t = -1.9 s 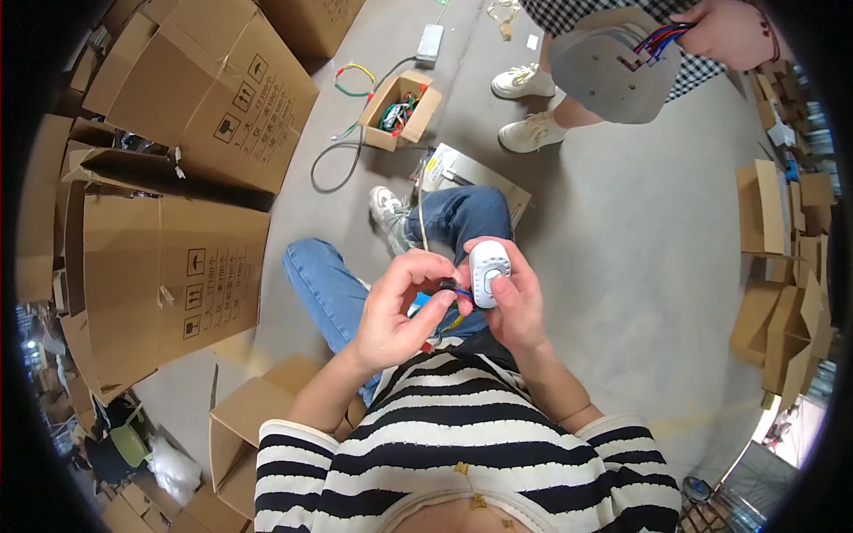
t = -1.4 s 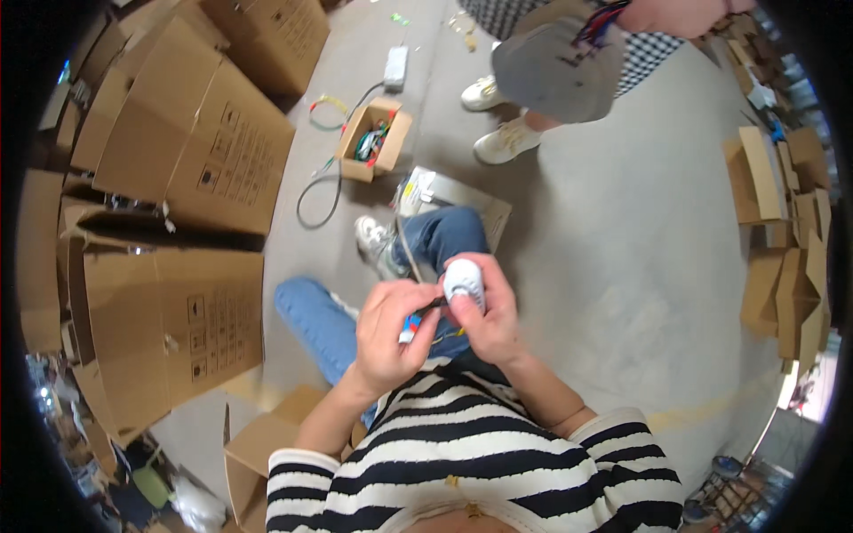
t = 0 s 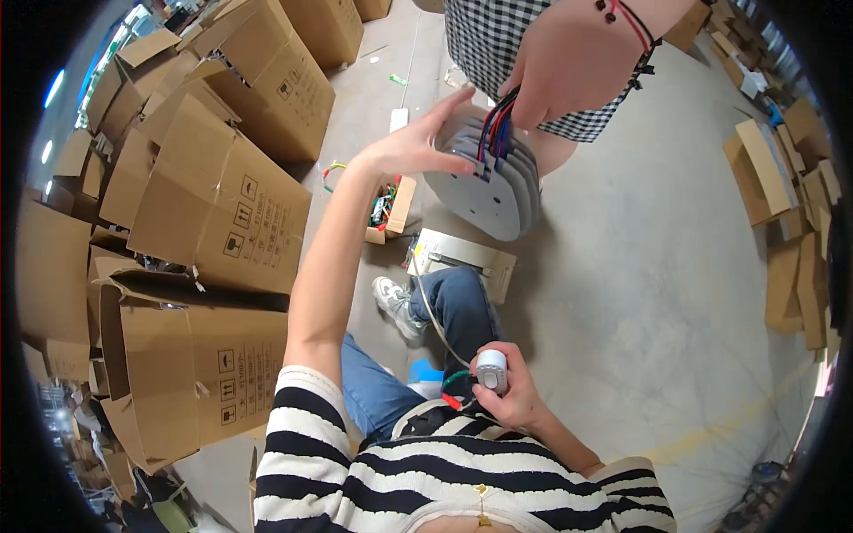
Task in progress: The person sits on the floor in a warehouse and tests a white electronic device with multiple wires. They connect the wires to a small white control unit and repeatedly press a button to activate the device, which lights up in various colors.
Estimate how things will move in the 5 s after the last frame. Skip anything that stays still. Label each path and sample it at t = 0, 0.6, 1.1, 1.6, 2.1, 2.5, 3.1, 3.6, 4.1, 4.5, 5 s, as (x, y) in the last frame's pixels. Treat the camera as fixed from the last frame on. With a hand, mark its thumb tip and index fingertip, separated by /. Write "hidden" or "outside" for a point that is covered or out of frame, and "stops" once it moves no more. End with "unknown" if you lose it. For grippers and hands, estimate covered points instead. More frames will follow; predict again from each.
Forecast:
white control unit with button: (492, 370) (502, 366) (432, 370) (363, 112) (490, 306) (491, 370) (505, 409) (514, 401) (501, 398) (501, 393) (498, 385)
stack of white LED boards with wires: (482, 176) (429, 258) (298, 376) (283, 397) (307, 399) (319, 381) (324, 376) (343, 358) (354, 365) (361, 371) (362, 376)
left hand: (468, 167)/(468, 94) (414, 264)/(416, 238) (300, 385)/(286, 363) (279, 405)/(267, 392) (300, 403)/(289, 391) (314, 393)/(299, 376) (346, 392)/(346, 373) (363, 379)/(365, 359) (377, 389)/(378, 370) (389, 361)/(379, 336) (412, 399)/(403, 376)
right hand: (474, 390)/(482, 352) (483, 384)/(494, 351) (423, 388)/(420, 354) (356, 145)/(356, 115) (492, 328)/(491, 294) (494, 387)/(489, 364) (507, 422)/(499, 397) (514, 412)/(508, 390) (505, 409)/(494, 389) (501, 403)/(493, 385) (497, 396)/(490, 377)

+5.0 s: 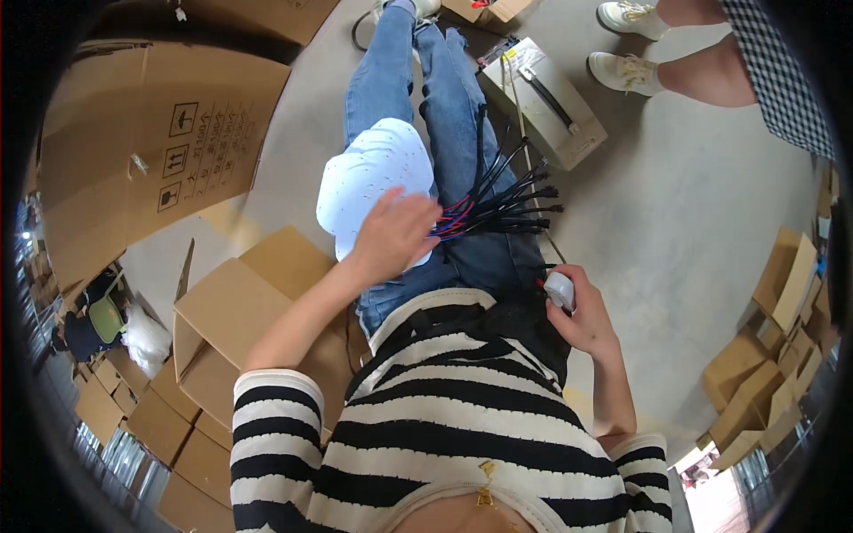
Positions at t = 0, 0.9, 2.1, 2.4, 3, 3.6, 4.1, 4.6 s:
white control unit with button: (560, 290) (583, 270) (592, 279) (572, 282) (581, 267) (564, 297) (551, 300) (538, 288)
stack of white LED boards with wires: (377, 187) (395, 175) stops
white LED board with wires: hidden (380, 252) (403, 234) (397, 240) (384, 238) (294, 233) (290, 223) (355, 244)
left hand: (431, 244)/(437, 209) (497, 272)/(489, 247) (528, 292)/(533, 292) (526, 296)/(522, 292) (538, 292)/(535, 291) (374, 270)/(370, 249) (421, 262)/(420, 255) (437, 290)/(445, 280)
right hand: (552, 304)/(555, 273) (564, 286)/(567, 257) (570, 301)/(575, 261) (560, 301)/(562, 262) (571, 276)/(571, 258) (559, 315)/(558, 283) (544, 317)/(543, 283) (530, 326)/(501, 282)

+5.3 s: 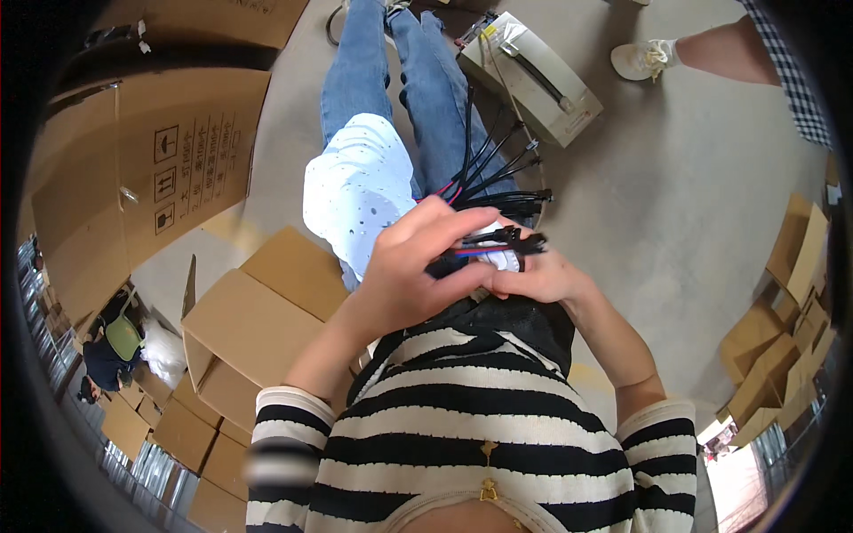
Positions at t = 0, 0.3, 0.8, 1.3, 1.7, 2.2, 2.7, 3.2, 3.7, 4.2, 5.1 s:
white control unit with button: (500, 251) (543, 247) (580, 266) (554, 268) (568, 260) (554, 268) (551, 297) (579, 281) (554, 279) (581, 240) (567, 237)
white LED board with wires: (341, 213) (344, 209) (353, 204) (363, 203) (344, 192) (355, 205) (363, 216) (348, 203) (336, 193) (369, 194) (380, 193)
white LED board with wires: (376, 233) (378, 235) (398, 233) (399, 233) (398, 260) (398, 260) (384, 256) hidden hidden hidden hidden
left hand: (465, 255)/(481, 217) (482, 259)/(499, 232) (486, 292)/(510, 282) (483, 293)/(505, 284) (451, 228)/(475, 205) (373, 268)/(404, 219) (432, 331)/(439, 319) (467, 130)/(455, 124) (488, 101)/(474, 95) (510, 252)/(524, 236) (491, 253)/(519, 238)
right hand: (489, 285)/(462, 238) (520, 276)/(517, 228) (551, 298)/(552, 238) (550, 305)/(535, 240) (556, 291)/(549, 237) (541, 286)/(540, 257) (547, 317)/(541, 274) (564, 303)/(563, 263) (546, 300)/(543, 257) (557, 268)/(558, 218) (546, 260)/(558, 210)

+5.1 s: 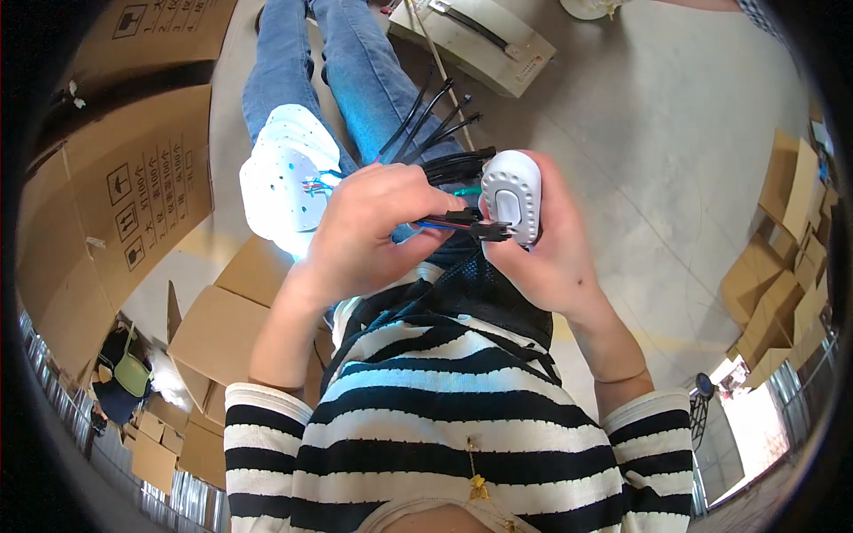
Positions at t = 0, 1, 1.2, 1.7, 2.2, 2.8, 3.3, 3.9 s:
white control unit with button: (510, 199) (503, 232) (487, 235) (540, 224) (504, 231) (509, 217) (504, 195) (494, 200)
white LED board with wires: (283, 193) (226, 181) (257, 203) (232, 210) (262, 200) (272, 198) (270, 193) (278, 189)
left hand: (424, 232)/(451, 210) (312, 229)/(319, 193) (406, 273)/(424, 233) (176, 342)/(211, 322) (392, 127)/(381, 117) (434, 147)/(434, 136) (421, 233)/(431, 219) (427, 232)/(436, 225)
right hand: (487, 231)/(494, 168) (492, 248)/(485, 217) (475, 250)/(466, 221) (535, 230)/(523, 208) (495, 245)/(486, 220) (496, 246)/(490, 198) (485, 231)/(477, 172) (481, 229)/(475, 175)

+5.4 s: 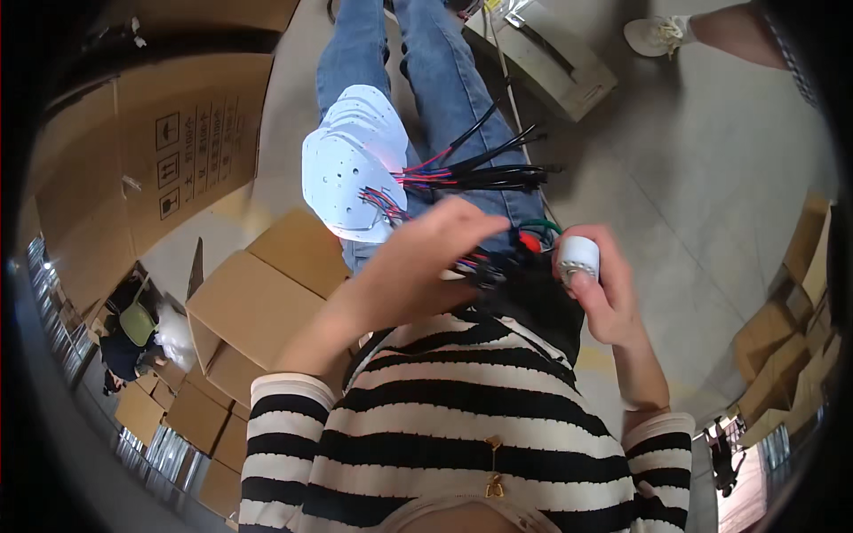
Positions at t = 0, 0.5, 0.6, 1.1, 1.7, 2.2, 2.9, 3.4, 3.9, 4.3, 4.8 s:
white control unit with button: (578, 261) (601, 241) (601, 236) (575, 246) (563, 254) (566, 253) (534, 278) (506, 261) (502, 267) (485, 252) (462, 231)
white LED board with wires: (341, 184) (342, 159) (334, 143) (336, 150) (327, 162) (321, 149) (312, 149) (305, 176) (307, 193) stops
white LED board with wires: hidden hidden hidden hidden hidden hidden hidden hidden hidden (361, 202) (368, 221)
left hand: (469, 271)/(494, 226) (432, 215)/(445, 204) (418, 149)/(438, 149) (435, 169)/(435, 159) (503, 112)/(492, 103) (434, 174)/(443, 156) (408, 218)/(417, 205) (379, 208)/(392, 179) (379, 188)/(388, 169) (372, 220)/(377, 209) (352, 237)/(356, 220)
right hand: (569, 275)/(565, 243) (600, 248)/(591, 226) (596, 247)/(587, 225) (564, 259)/(563, 232) (552, 270)/(548, 239) (554, 275)/(551, 237) (526, 301)/(506, 248) (502, 283)/(485, 228) (499, 287)/(485, 236) (476, 272)/(453, 211) (442, 253)/(437, 230)

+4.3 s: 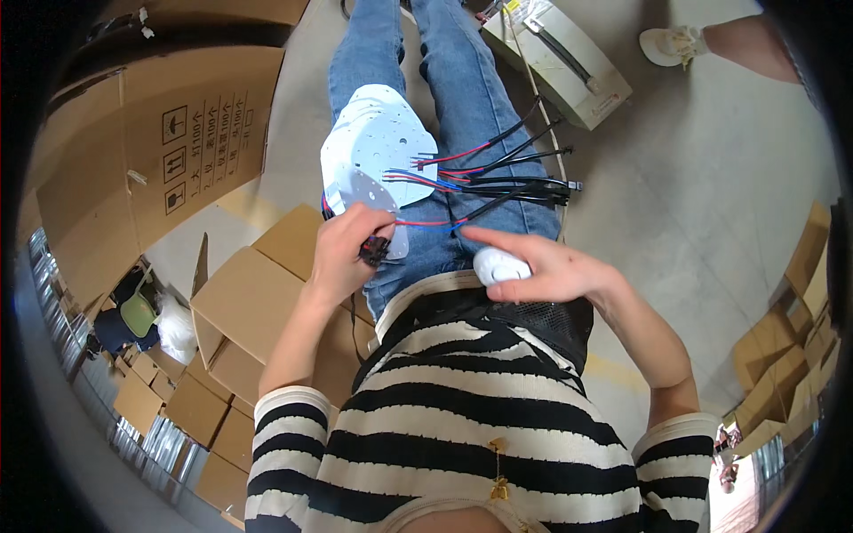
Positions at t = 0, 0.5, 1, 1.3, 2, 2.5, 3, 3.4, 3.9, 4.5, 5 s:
white control unit with button: (501, 268) (478, 246) (447, 283) (466, 285) (516, 256) (503, 254) (502, 230) (489, 254) (584, 260) (564, 257) (504, 259)
white LED board with wires: (316, 203) (317, 206) (320, 209) (322, 209) (344, 211) (347, 214) (318, 228) (298, 238) (277, 249) (321, 112) (317, 92)
white LED board with wires: (373, 213) (381, 234) (380, 198) (395, 203) (414, 215) (417, 214) (419, 203) (405, 219) hidden hidden hidden
left hand: (384, 232)/(389, 221) (364, 250)/(369, 234) (436, 232)/(453, 205) (431, 253)/(452, 229) (434, 287)/(453, 276) (434, 283)/(454, 271) (432, 259)/(458, 253) (427, 307)/(438, 294) (111, 371)/(119, 360) (423, 172)/(422, 166) (377, 230)/(396, 207)
right hand: (492, 288)/(468, 224) (458, 269)/(452, 244) (441, 302)/(440, 268) (470, 309)/(461, 262) (504, 289)/(496, 235) (497, 286)/(489, 231) (497, 254)/(491, 210) (483, 271)/(479, 243) (577, 268)/(569, 247) (551, 273)/(549, 245) (491, 264)/(470, 230)

